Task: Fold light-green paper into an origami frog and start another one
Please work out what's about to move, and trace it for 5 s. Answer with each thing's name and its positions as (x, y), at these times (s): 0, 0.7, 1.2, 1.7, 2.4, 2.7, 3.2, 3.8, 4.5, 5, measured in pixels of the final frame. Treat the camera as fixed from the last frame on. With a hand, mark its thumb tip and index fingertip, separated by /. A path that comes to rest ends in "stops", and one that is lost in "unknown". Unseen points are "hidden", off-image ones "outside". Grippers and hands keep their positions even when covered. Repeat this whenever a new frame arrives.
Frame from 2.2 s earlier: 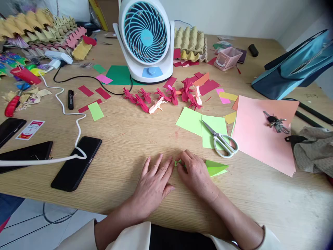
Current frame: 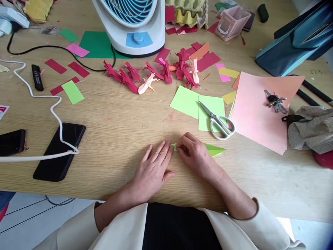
small light-green origami frog piece: (174, 147) (176, 146) (178, 146) (177, 149) (164, 137) (167, 133) (164, 137) (164, 136) (166, 135) (168, 132)
light-green folded paper triangle: (214, 150) (214, 150) (214, 150) (214, 150) (214, 150) (214, 150) (204, 151) (200, 142) (196, 120) (196, 120)
left hand: (175, 171)/(173, 148) (176, 171)/(173, 149) (177, 171)/(173, 148) (169, 161)/(175, 145) (163, 138)/(168, 135) (175, 133)/(168, 131) (170, 134)/(165, 130) (168, 133)/(166, 122) (171, 136)/(167, 123) (172, 135)/(169, 135)
right hand: (181, 147)/(179, 151) (184, 161)/(174, 156) (185, 162)/(176, 156) (186, 155)/(178, 150) (171, 142)/(171, 143) (179, 140)/(178, 136) (203, 134)/(200, 136) (211, 138)/(199, 140) (168, 133)/(172, 140) (172, 135)/(174, 140)

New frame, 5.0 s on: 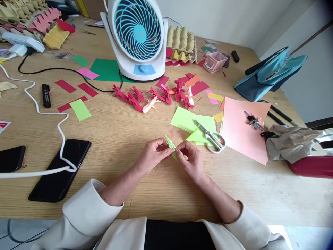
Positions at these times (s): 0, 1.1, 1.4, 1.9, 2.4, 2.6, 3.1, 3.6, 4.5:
small light-green origami frog piece: (172, 147) (169, 147) (171, 148) (171, 148) (171, 150) (171, 149) (173, 150) (173, 149) (172, 155)
left hand: (177, 149)/(172, 150) (174, 148)/(169, 153) (176, 149)/(173, 152) (175, 148)/(172, 152) (174, 148)/(171, 150) (174, 147)/(171, 149) (176, 151)/(171, 151) (174, 148)/(170, 149) (169, 154)/(169, 155)
right hand: (175, 150)/(177, 155) (173, 153)/(175, 155) (173, 152)/(177, 157) (172, 152)/(175, 156) (174, 150)/(173, 156) (175, 148)/(173, 156) (174, 154)/(176, 158) (176, 154)/(179, 158) (179, 160)/(176, 160)

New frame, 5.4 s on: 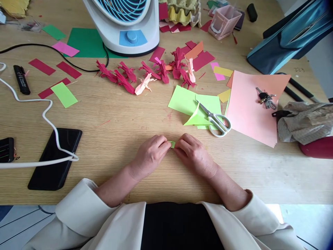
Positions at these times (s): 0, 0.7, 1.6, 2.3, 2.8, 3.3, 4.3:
left hand: (169, 147)/(168, 150) (169, 146)/(170, 148) (168, 146)/(168, 149) (168, 146)/(169, 146) (167, 146)/(173, 144) (167, 145)/(172, 143) (168, 146)/(170, 145)
right hand: (176, 147)/(177, 151) (180, 146)/(180, 150) (182, 146)/(183, 150) (184, 150)/(176, 150) (184, 152)/(177, 151) (186, 154)/(177, 151) (184, 151)/(178, 147)

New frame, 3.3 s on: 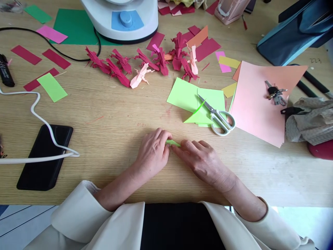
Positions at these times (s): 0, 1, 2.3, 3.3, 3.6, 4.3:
small light-green origami frog piece: (173, 143) (171, 144) (172, 127) (174, 132) (171, 132) (172, 142)
left hand: (165, 144)/(171, 142) (166, 144)/(168, 144) (173, 133)/(166, 137) (174, 133)/(169, 138) (170, 132)/(165, 137) (167, 139)/(171, 144)
right hand: (186, 154)/(175, 150) (183, 151)/(177, 146) (170, 138)/(176, 140) (174, 136)/(179, 140) (180, 138)/(179, 138) (175, 147)/(175, 150)

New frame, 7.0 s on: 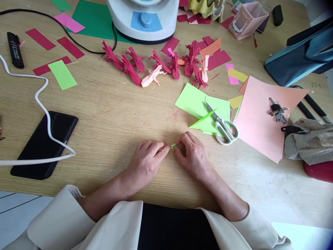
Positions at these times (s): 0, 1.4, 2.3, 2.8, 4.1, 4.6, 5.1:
small light-green origami frog piece: (174, 147) (176, 146) (190, 136) (184, 122) (180, 125) (176, 125) (178, 123)
left hand: (162, 154)/(170, 148) (167, 166)/(171, 148) (190, 138)/(183, 140) (187, 122)/(180, 125) (186, 128)/(175, 132) (183, 124)/(174, 129) (185, 128)/(177, 132)
right hand: (180, 148)/(179, 147) (182, 148)/(179, 147) (191, 137)/(191, 130) (184, 125)/(184, 129) (179, 134)/(180, 138) (179, 135)/(178, 140) (179, 133)/(181, 140)

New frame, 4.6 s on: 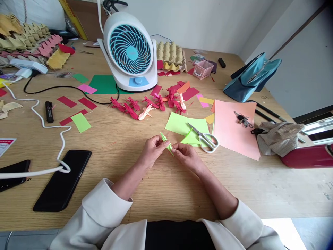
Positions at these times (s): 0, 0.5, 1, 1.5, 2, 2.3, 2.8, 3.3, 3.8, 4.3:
small light-green origami frog piece: (167, 143) (169, 141) (171, 143) (168, 141) (168, 138) stops
left hand: (172, 141)/(166, 146) (174, 144)/(170, 149) (176, 146)/(168, 151) (172, 143)/(166, 148) (172, 143)/(164, 150) (175, 146)/(168, 151) stops

